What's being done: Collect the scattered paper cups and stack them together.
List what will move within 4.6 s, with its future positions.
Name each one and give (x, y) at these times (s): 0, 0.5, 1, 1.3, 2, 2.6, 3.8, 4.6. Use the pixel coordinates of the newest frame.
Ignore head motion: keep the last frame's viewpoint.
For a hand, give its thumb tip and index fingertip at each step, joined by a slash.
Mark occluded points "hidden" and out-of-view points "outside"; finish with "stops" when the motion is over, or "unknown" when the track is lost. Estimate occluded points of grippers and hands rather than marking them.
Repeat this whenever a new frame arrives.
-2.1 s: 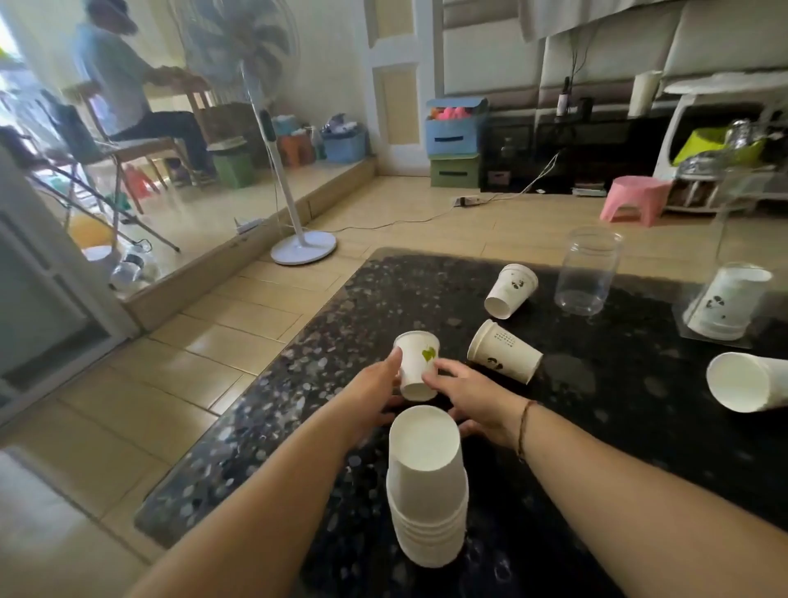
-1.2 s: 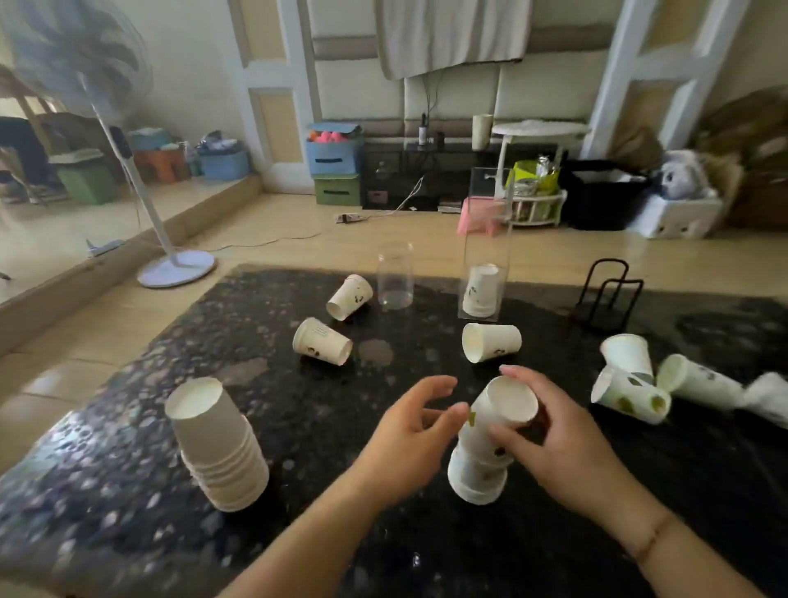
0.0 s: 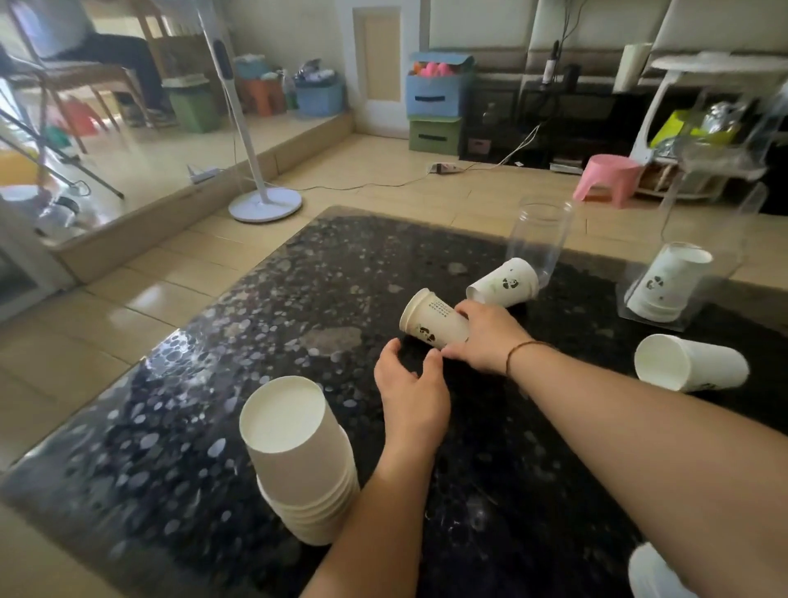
panda print paper cup: (435, 321) (728, 391) outside (767, 593) (754, 575) (754, 575) hidden hidden
panda print paper cup: (505, 285) (505, 285) (505, 285) (505, 285) (507, 277) (533, 276) outside outside
left hand: (431, 343)/(393, 331) (662, 424)/(710, 438) (711, 527)/(732, 505) (778, 529)/outside (546, 311)/(504, 277) (524, 297)/(502, 263) outside outside
right hand: (440, 350)/(452, 318) outside/(774, 306) outside outside/(756, 521) (661, 340)/(618, 332) (633, 350)/(636, 300) outside/(774, 539) outside

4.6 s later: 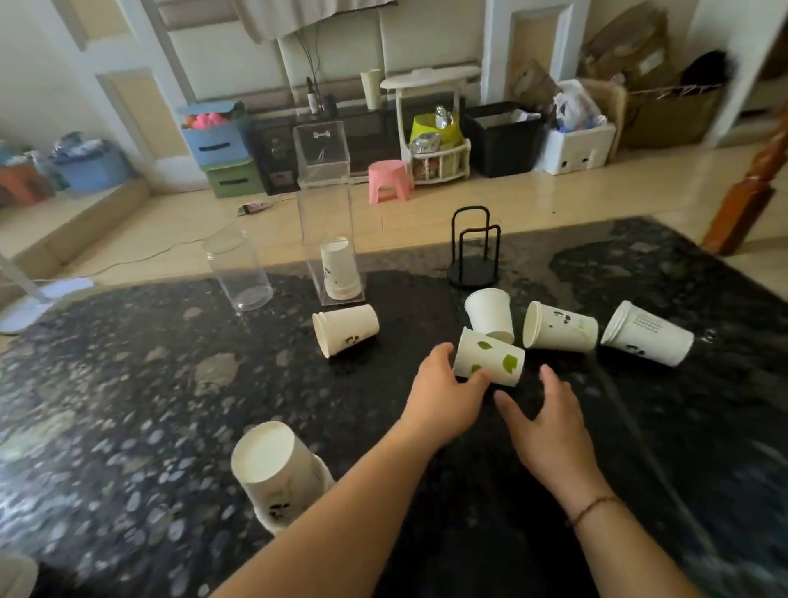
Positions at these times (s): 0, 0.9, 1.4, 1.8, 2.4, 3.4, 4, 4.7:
paper cup with green leaves: (489, 358) (285, 420) (272, 480) (267, 476) (267, 476) hidden hidden hidden
panda print paper cup: (346, 329) (346, 329) (346, 329) (341, 329) (332, 347) hidden (267, 453) (267, 453)
plain white paper cup: (490, 314) (490, 314) (490, 314) (490, 314) (490, 314) (490, 314) (484, 314) (399, 385)
left hand: (487, 364)/(453, 338) (226, 391)/(245, 367) (241, 388)/(285, 408) (328, 323)/(321, 345) (271, 364)/(285, 371) (276, 466)/(249, 347) (522, 333)/(510, 310) (428, 428)/(376, 316)
right hand: (493, 391)/(539, 364) (254, 459)/(291, 351) (260, 526)/(265, 416) (339, 407)/(344, 367) (303, 367)/(359, 306) (316, 492)/(343, 411) (536, 370)/(545, 341) (357, 427)/(393, 348)

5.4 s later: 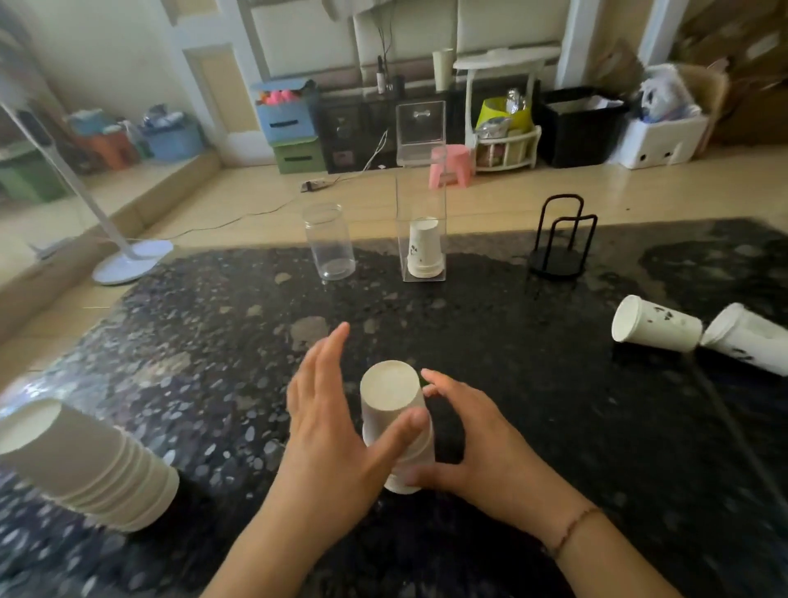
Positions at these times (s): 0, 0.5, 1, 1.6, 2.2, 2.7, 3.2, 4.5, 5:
plain white paper cup: (394, 404) (352, 411) (352, 411) hidden hidden hidden hidden hidden hidden
panda print paper cup: (656, 324) (656, 324) (690, 328) (451, 335) (406, 402) (406, 402) (406, 402) hidden hidden
panda print paper cup: (747, 339) (747, 339) (747, 339) (747, 339) (747, 339) (747, 339) outside (411, 392) (429, 389)
stack of printed paper cups: (400, 450) (400, 450) (400, 450) (400, 450) (400, 450) (400, 450) (400, 450) (409, 441) (427, 424)
left hand: (431, 409)/(356, 322) (654, 335)/(625, 320) (674, 325)/(681, 327) (495, 338)/(463, 257) (460, 359)/(415, 293) (778, 375)/outside outside (392, 435)/(387, 381) (417, 443)/(406, 390)
right hand: (399, 475)/(417, 369) (708, 363)/(700, 359) (739, 352)/(744, 360) (436, 357)/(464, 291) (428, 424)/(454, 339) outside outside (371, 451)/(399, 363) (383, 463)/(427, 382)

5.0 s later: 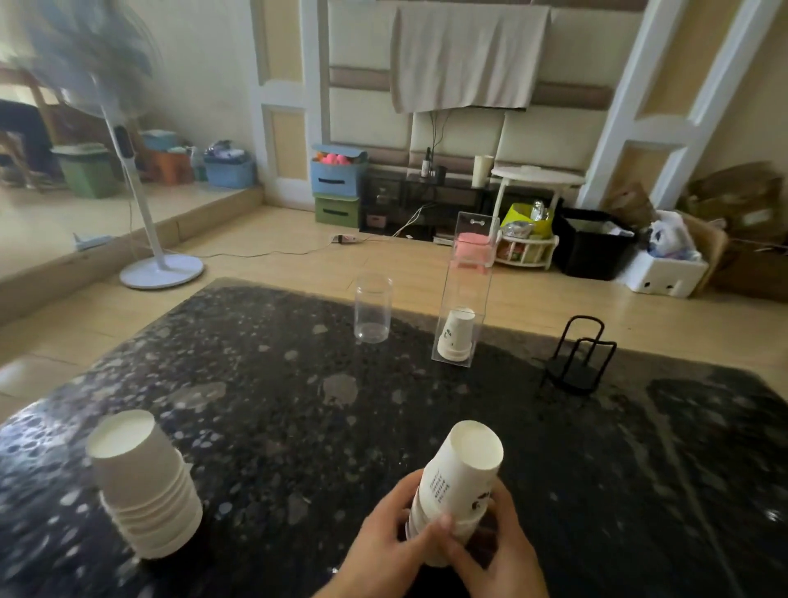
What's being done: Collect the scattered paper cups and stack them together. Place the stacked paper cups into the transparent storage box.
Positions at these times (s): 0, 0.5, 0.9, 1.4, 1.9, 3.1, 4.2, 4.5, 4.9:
panda print paper cup: (461, 472) (486, 351) (491, 334) (499, 219) (487, 254) (480, 272) (477, 259) stops
stack of printed paper cups: (452, 506) (480, 374) (477, 342) (490, 221) (478, 254) (470, 267) (475, 225) stops
clear hinged storage box lid: (475, 238) (475, 238) (475, 238) (475, 238) (475, 238) (475, 238) (475, 238) (481, 235) (482, 255)
left hand: (458, 524)/(446, 470) (484, 378)/(473, 358) (475, 366)/(468, 337) (491, 239)/(478, 237) (472, 269)/(470, 270) (456, 296)/(454, 280) (453, 212)/(447, 234) (450, 205)/(449, 234) (473, 224)/(466, 240)
right hand: (425, 536)/(473, 468) (464, 398)/(491, 355) (478, 362)/(486, 335) (491, 241)/(504, 219) (481, 269)/(493, 261) (470, 300)/(487, 287) (516, 212)/(507, 235) (520, 221)/(495, 241) (513, 220)/(498, 252)

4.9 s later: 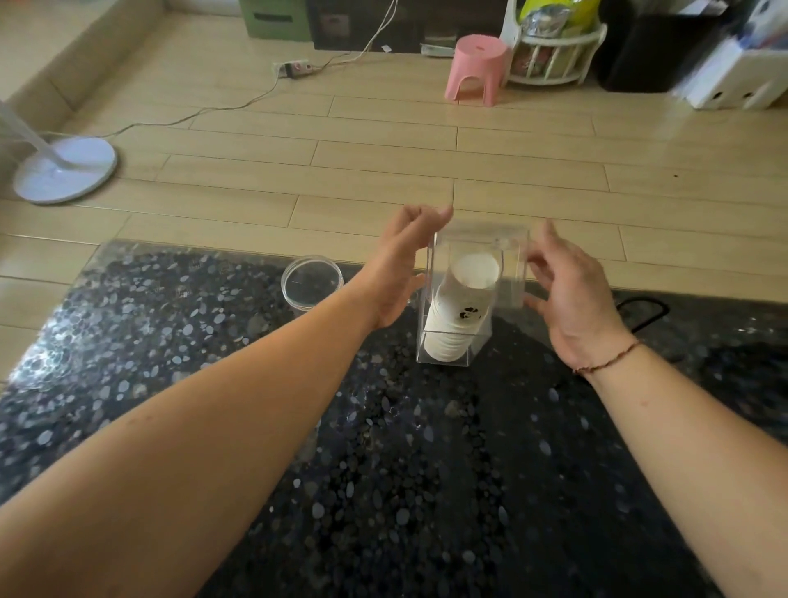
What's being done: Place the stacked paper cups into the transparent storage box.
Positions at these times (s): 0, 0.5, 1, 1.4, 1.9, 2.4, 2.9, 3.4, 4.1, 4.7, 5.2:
panda print paper cup: hidden hidden hidden hidden hidden hidden hidden (454, 309) (468, 270) (482, 261) (420, 489)
panda print paper cup: (468, 290) (468, 290) (468, 290) (465, 281) (459, 290) (463, 288) (471, 285) (494, 256) (574, 258) (502, 330) hidden
clear hinged storage box lid: (478, 261) (469, 286) (482, 192) (487, 188) stops
left hand: (458, 216)/(448, 225) (467, 311)/(430, 235) (420, 187)/(432, 209) (448, 311)/(444, 260) (461, 338)/(443, 281) (465, 332)/(442, 274) (460, 339)/(443, 278) (465, 333)/(443, 265) (490, 296)/(450, 249) (495, 282)/(454, 217) (432, 516)/(428, 452)
right hand: (545, 211)/(508, 258) (514, 320)/(494, 298) (508, 257)/(489, 229) (452, 317)/(467, 250) (443, 320)/(467, 257) (448, 319)/(464, 251) (461, 325)/(473, 240) (472, 295)/(517, 210) (533, 285)/(617, 212) (470, 345)/(515, 282) (407, 519)/(416, 455)

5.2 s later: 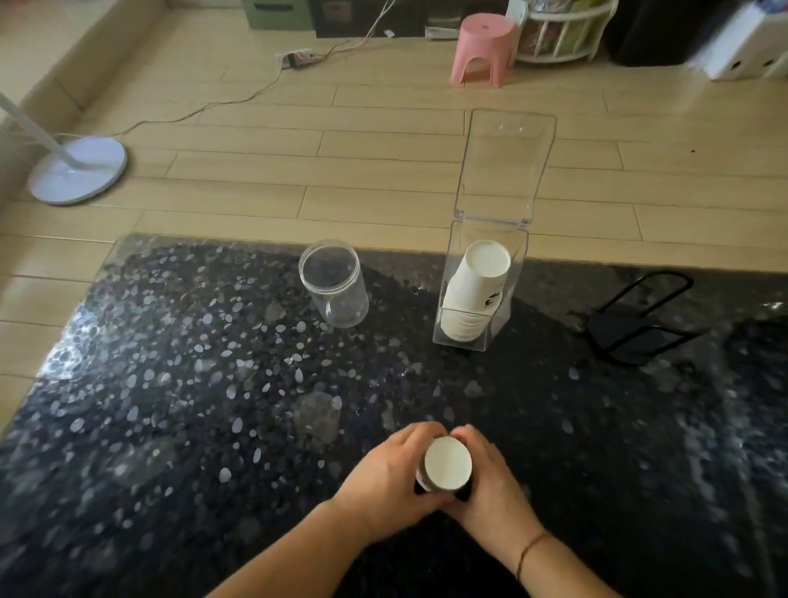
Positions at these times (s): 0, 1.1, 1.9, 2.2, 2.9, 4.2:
panda print paper cup: (445, 465) (450, 459) (434, 485) (319, 575) outside (158, 474)
stack of plain white paper cups: hidden hidden outside outside hidden (251, 421)
clear hinged storage box lid: (505, 166) (493, 252) stops
left hand: (457, 492)/(451, 430) (457, 239)/(454, 228) (433, 440)/(434, 460) (375, 507)/(363, 474) outside (220, 424)/(231, 387)
right hand: (431, 496)/(438, 434) (567, 245)/(520, 253) (443, 462)/(441, 442) (362, 528)/(372, 483) outside (214, 503)/(268, 390)

